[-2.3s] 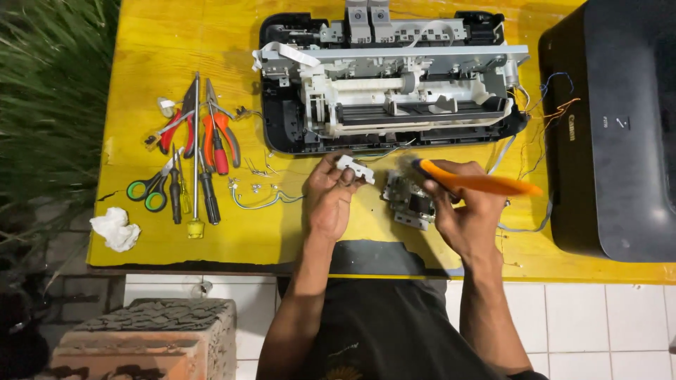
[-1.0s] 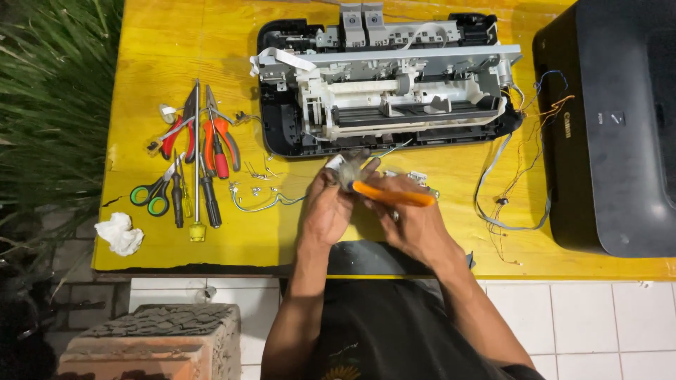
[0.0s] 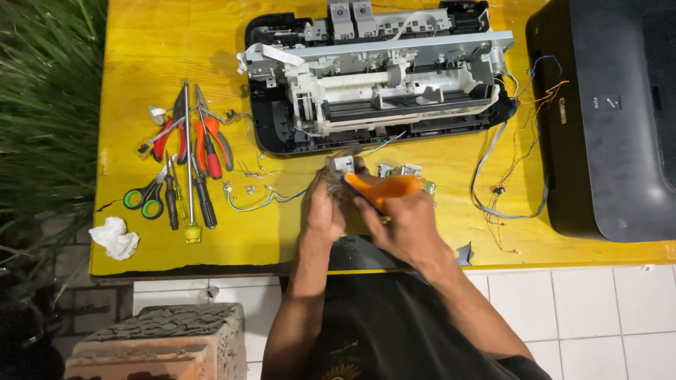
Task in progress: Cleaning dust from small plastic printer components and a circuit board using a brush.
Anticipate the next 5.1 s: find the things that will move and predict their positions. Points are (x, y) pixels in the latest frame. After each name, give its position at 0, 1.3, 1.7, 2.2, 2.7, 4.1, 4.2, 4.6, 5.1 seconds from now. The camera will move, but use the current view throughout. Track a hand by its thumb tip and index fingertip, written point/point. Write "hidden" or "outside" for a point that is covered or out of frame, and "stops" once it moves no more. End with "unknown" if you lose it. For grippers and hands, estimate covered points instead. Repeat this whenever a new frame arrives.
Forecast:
orange-handled paintbrush: (372, 190) (432, 173) (380, 191) (368, 197) (375, 194) (420, 188) (399, 183) (415, 191) (408, 185)
left hand: (330, 159)/(355, 149) (329, 164)/(338, 144) (333, 170)/(342, 153) (328, 167)/(339, 151) (330, 168)/(334, 153) (335, 168)/(335, 155) (334, 168)/(335, 155) (334, 165)/(331, 149) (339, 170)/(338, 142)
right hand: (357, 199)/(369, 198) (395, 185)/(418, 178) (364, 216)/(372, 189) (347, 212)/(371, 203) (355, 210)/(365, 194) (393, 186)/(405, 173) (373, 187)/(388, 185) (386, 189)/(404, 171) (382, 186)/(394, 174)

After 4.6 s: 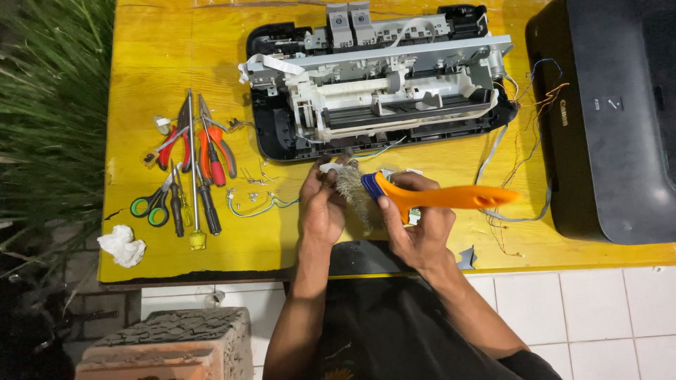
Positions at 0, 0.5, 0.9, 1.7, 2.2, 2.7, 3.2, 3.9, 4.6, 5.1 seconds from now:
orange-handled paintbrush: (414, 197) (407, 192) (406, 187) (443, 178) (421, 180) (438, 182) (446, 173) (425, 187) (472, 188) (428, 188)
small white plastic printer part: (332, 168) (339, 167) (341, 177) (365, 181) (366, 188) (367, 194) (358, 178) (364, 184) stops
left hand: (335, 172)/(331, 156) (339, 177)/(338, 149) (355, 183)/(357, 164) (364, 184)/(369, 166) (372, 204)/(382, 198) (367, 186)/(375, 172) (357, 184)/(360, 169) (363, 190)/(369, 177) (361, 185)/(366, 170) (366, 185)/(364, 172)
right hand: (385, 196)/(403, 178) (381, 192)/(393, 180) (381, 188)/(392, 175) (411, 170)/(424, 157) (395, 183)/(406, 168) (409, 177)/(421, 163) (413, 165)/(435, 141) (397, 179)/(402, 168) (435, 171)/(441, 159) (406, 178)/(399, 176)

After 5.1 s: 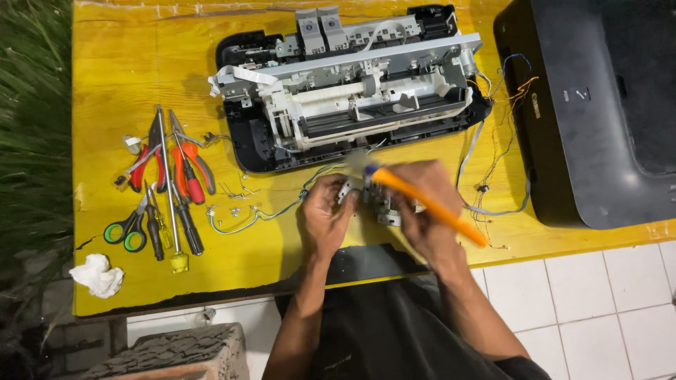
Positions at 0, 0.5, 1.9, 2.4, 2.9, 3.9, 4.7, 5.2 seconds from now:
orange-handled paintbrush: (412, 193) (379, 209) (416, 191) (398, 200) (396, 204) (390, 209) (417, 185) (412, 197)
small white plastic printer part: (346, 190) hidden hidden hidden hidden hidden (354, 187) (338, 173)
left hand: (350, 192)/(348, 179) (353, 194)/(343, 172) (348, 194)/(356, 190) (338, 196)/(349, 193) (341, 189)/(351, 188) (354, 201)/(351, 179) (353, 196)/(348, 176) (344, 189)/(330, 166)
right hand: (389, 185)/(382, 183) (369, 213)/(352, 198) (389, 191)/(386, 183) (369, 198)/(364, 188) (366, 201)/(361, 193) (376, 202)/(365, 191) (388, 183)/(384, 171) (381, 193)/(377, 179)

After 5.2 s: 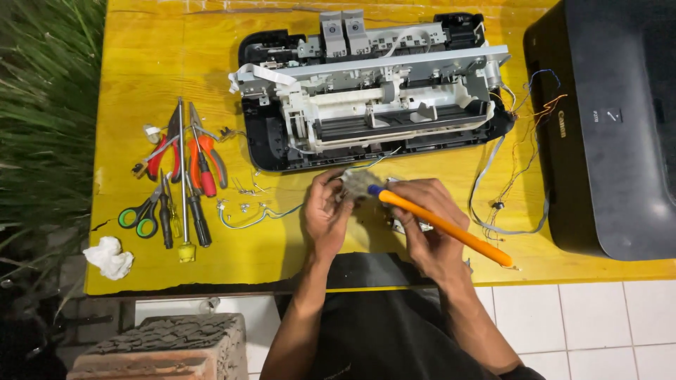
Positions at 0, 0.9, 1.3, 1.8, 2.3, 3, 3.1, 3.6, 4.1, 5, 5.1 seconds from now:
orange-handled paintbrush: (420, 212) (378, 201) (384, 192) (417, 189) (418, 189) (380, 194) (402, 185) (407, 185) (378, 196) (375, 216) (397, 203)
small white plastic printer part: (349, 179) (350, 195) (351, 202) (341, 181) (342, 183) (341, 187) (342, 187) (345, 189) (346, 190) (344, 191) (349, 190)
left hand: (353, 196)/(342, 172) (344, 190)/(349, 168) (347, 198)/(357, 185) (339, 192)/(342, 171) (337, 190)/(339, 166) (339, 190)/(339, 169) (340, 189)/(340, 168) (341, 192)/(340, 173) (342, 190)/(339, 172) (347, 195)/(348, 173) (347, 194)/(349, 174)
right hand: (389, 205)/(386, 191) (361, 202)/(361, 191) (366, 198)/(368, 177) (392, 195)/(402, 175) (394, 191)/(400, 175) (368, 203)/(378, 203) (387, 193)/(395, 184) (387, 184)/(395, 195) (379, 199)/(366, 181) (369, 211)/(360, 199) (387, 210)/(383, 189)

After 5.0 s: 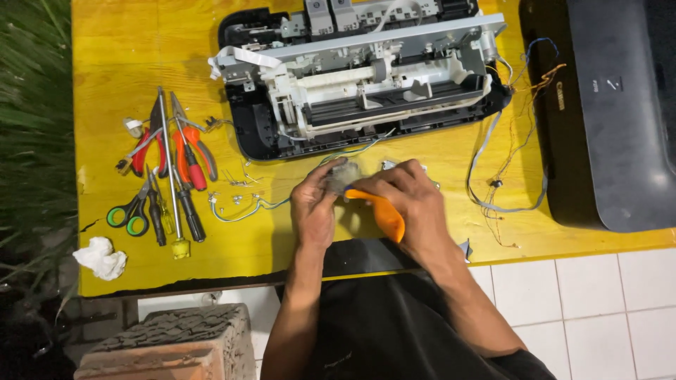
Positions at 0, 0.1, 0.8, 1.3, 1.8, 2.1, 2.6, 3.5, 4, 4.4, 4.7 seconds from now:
orange-handled paintbrush: (374, 203) (396, 188) (422, 187) (395, 189) (433, 186) (427, 175) (433, 165) (398, 180) (399, 174) (395, 185) (424, 184)
small white plastic printer part: (340, 177) (346, 176) (344, 176) (344, 178) (339, 174) (343, 175) (353, 176) (334, 173) (335, 175) (330, 167) (338, 164)
left hand: (343, 182)/(344, 159) (343, 181)/(345, 160) (341, 178)/(342, 158) (344, 179)/(345, 160) (335, 177)/(336, 152) (339, 178)/(337, 157) (342, 178)/(342, 175) (348, 192)/(342, 180) (341, 185)/(343, 177) (334, 176)/(333, 173) (335, 177)/(337, 174)
right hand: (367, 198)/(357, 186) (386, 196)/(381, 174) (397, 186)/(392, 169) (372, 193)/(373, 182) (393, 185)/(400, 162) (400, 175)/(402, 153) (409, 159)/(414, 140) (377, 177)/(379, 162) (376, 170)/(379, 153) (368, 185)/(377, 177) (395, 175)/(399, 157)

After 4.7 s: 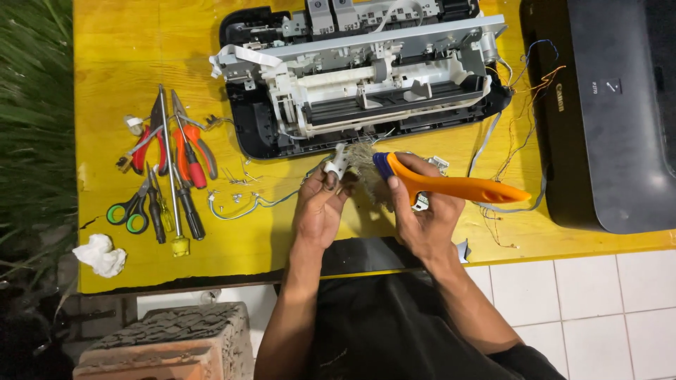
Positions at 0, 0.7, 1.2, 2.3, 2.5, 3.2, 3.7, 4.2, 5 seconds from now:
orange-handled paintbrush: (423, 184) (435, 178) (429, 183) (435, 182) (399, 186) (461, 174) (450, 180) (457, 174) (401, 184)
small white plastic printer part: (337, 164) (343, 167) (342, 166) (336, 167) (334, 167) (354, 171) (341, 164) (335, 170) (338, 173)
left hand: (334, 176)/(336, 173) (341, 174)/(338, 153) (339, 177)/(338, 155) (343, 176)/(334, 153) (342, 175)/(335, 153) (347, 180)/(357, 166) (332, 170)/(344, 158) (338, 179)/(335, 184) (345, 178)/(342, 161)
right hand: (394, 174)/(398, 157) (403, 167)/(407, 148) (399, 177)/(405, 159) (405, 176)/(407, 162) (370, 181)/(372, 164) (420, 156)/(427, 137) (412, 173)/(415, 162) (421, 174)/(429, 159) (376, 193)/(380, 175)

